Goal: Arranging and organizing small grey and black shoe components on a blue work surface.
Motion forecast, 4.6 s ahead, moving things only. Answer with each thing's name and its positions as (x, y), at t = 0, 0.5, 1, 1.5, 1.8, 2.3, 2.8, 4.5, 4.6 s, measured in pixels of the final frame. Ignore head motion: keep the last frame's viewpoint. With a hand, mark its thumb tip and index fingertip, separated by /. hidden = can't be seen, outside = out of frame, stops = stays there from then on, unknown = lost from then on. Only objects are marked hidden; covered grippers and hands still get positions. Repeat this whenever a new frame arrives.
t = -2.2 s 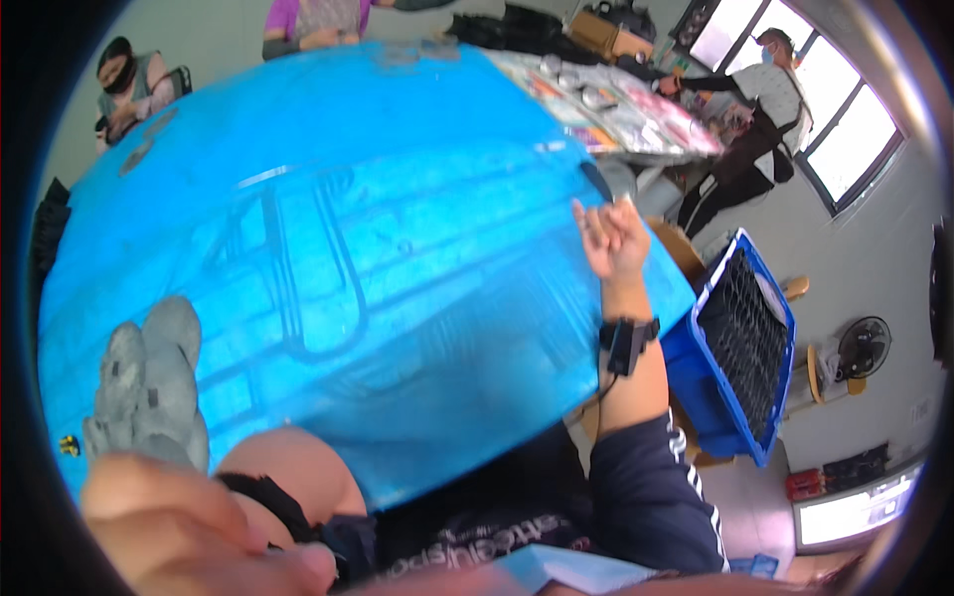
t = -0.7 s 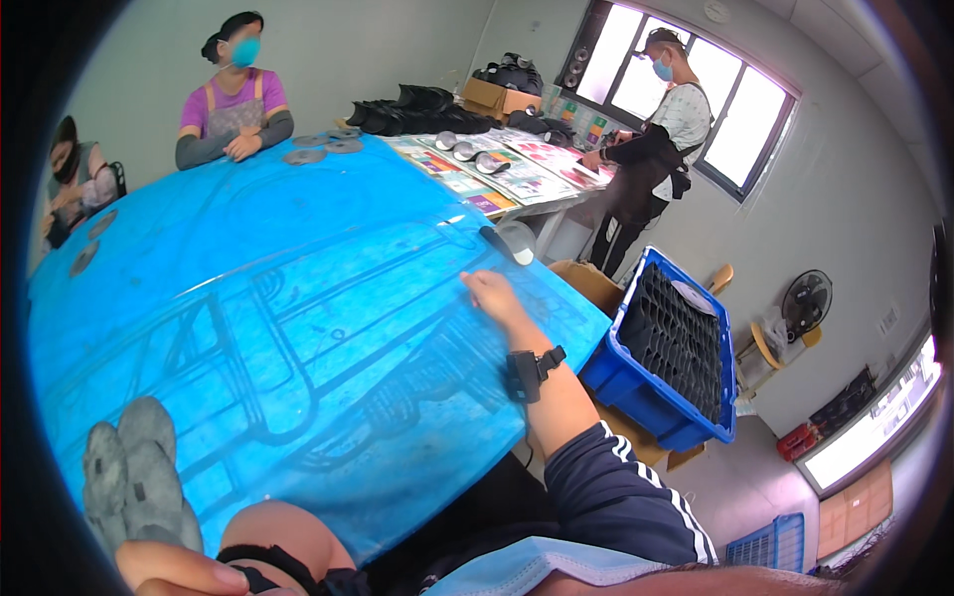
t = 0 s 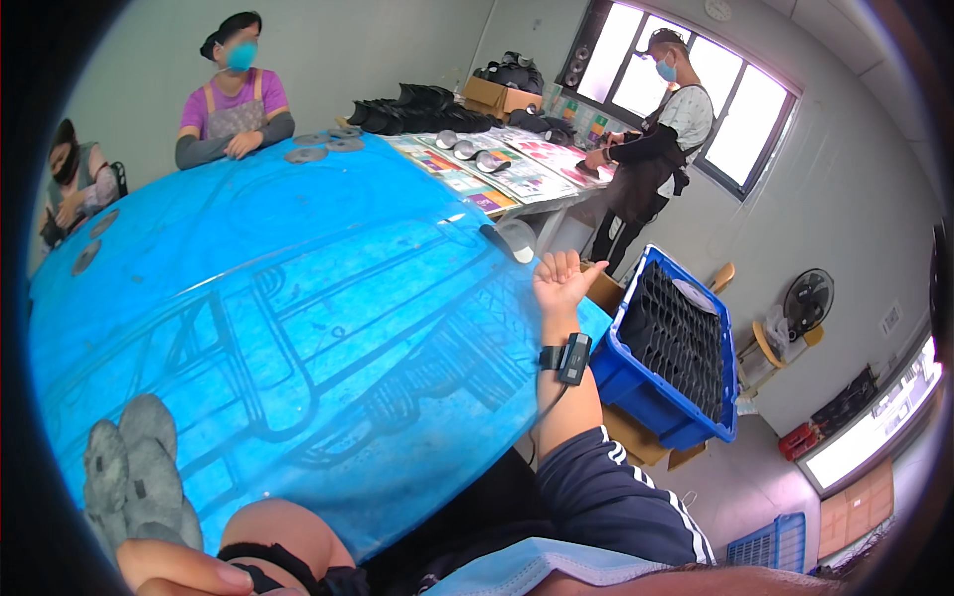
left hand: (285, 590)/(241, 576) (195, 570)/outside outside outside (232, 588)/outside (191, 574)/(165, 595) (195, 578)/(175, 570) outside/(202, 589) outside/(205, 595)
right hand: (595, 252)/(559, 270) (441, 284)/(456, 296) (547, 239)/(516, 278) (438, 288)/(440, 283) (455, 286)/(454, 280) stops

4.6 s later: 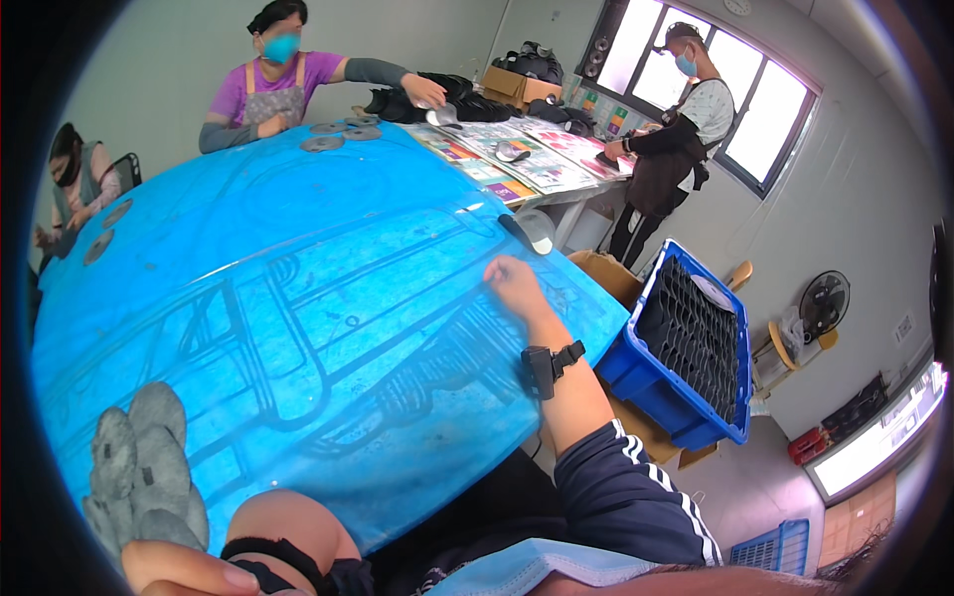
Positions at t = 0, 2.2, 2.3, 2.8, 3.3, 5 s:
right hand: (496, 279)/(487, 274) (495, 283)/(488, 277) (494, 283)/(487, 277) (497, 281)/(488, 277) (497, 281)/(487, 278) (532, 563)/(519, 552)

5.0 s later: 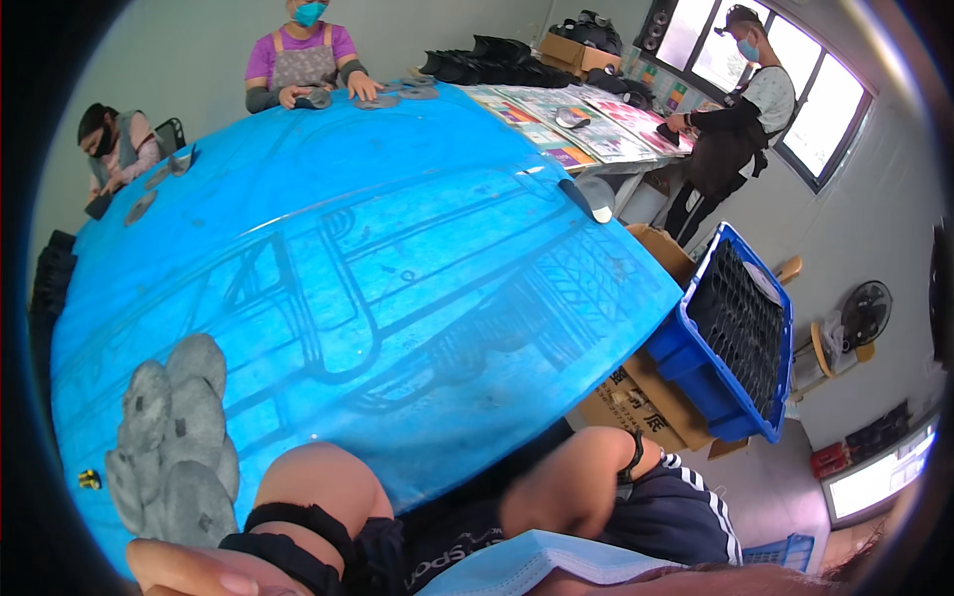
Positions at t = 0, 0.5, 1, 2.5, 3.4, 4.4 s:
right hand: (562, 537)/(550, 524) (503, 347)/(501, 328) (514, 295)/(504, 272) (461, 265)/(459, 261) (459, 275)/(456, 265) (459, 279)/(456, 265)

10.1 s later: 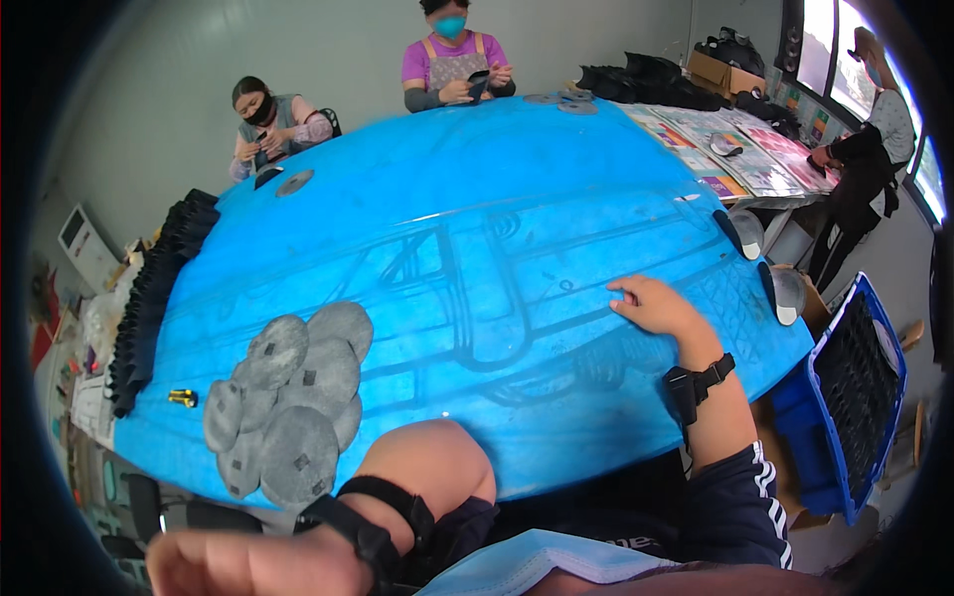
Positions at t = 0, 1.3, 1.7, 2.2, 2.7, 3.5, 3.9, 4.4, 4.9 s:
left hand: outside outside outside outside outside outside outside outside/(315, 580) (366, 589)/(354, 576)

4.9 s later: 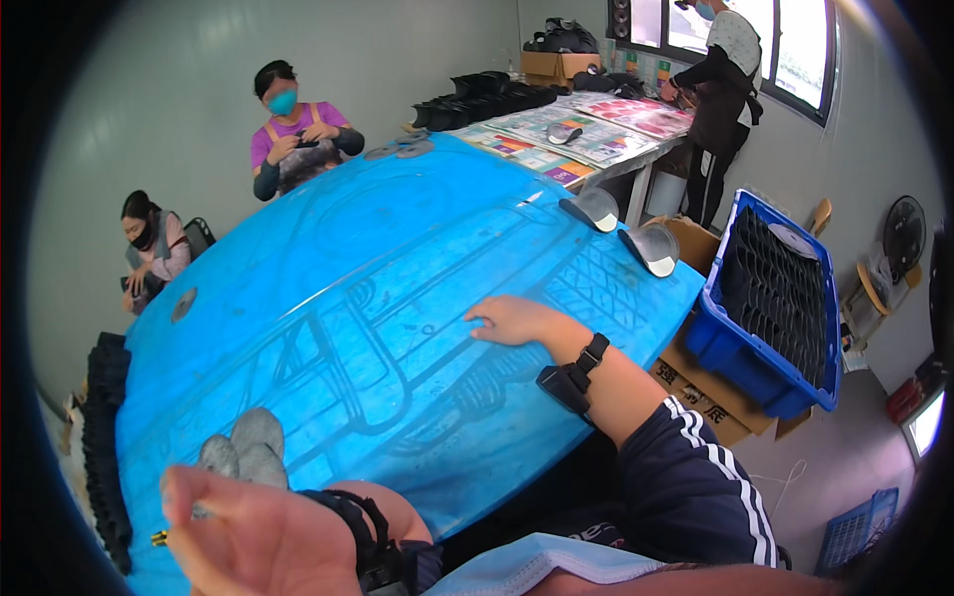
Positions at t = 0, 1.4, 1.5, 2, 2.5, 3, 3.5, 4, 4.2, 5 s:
left hand: outside outside outside outside outside outside outside outside outside/(229, 595) (164, 546)/(184, 563)
right hand: (475, 332)/(469, 313) (479, 332)/(472, 314) (479, 331)/(473, 314) (478, 331)/(472, 314) (476, 333)/(468, 315) (479, 333)/(471, 314) (481, 333)/(473, 314) (478, 333)/(472, 316) (477, 325)/(472, 309) (540, 207)/(541, 209)

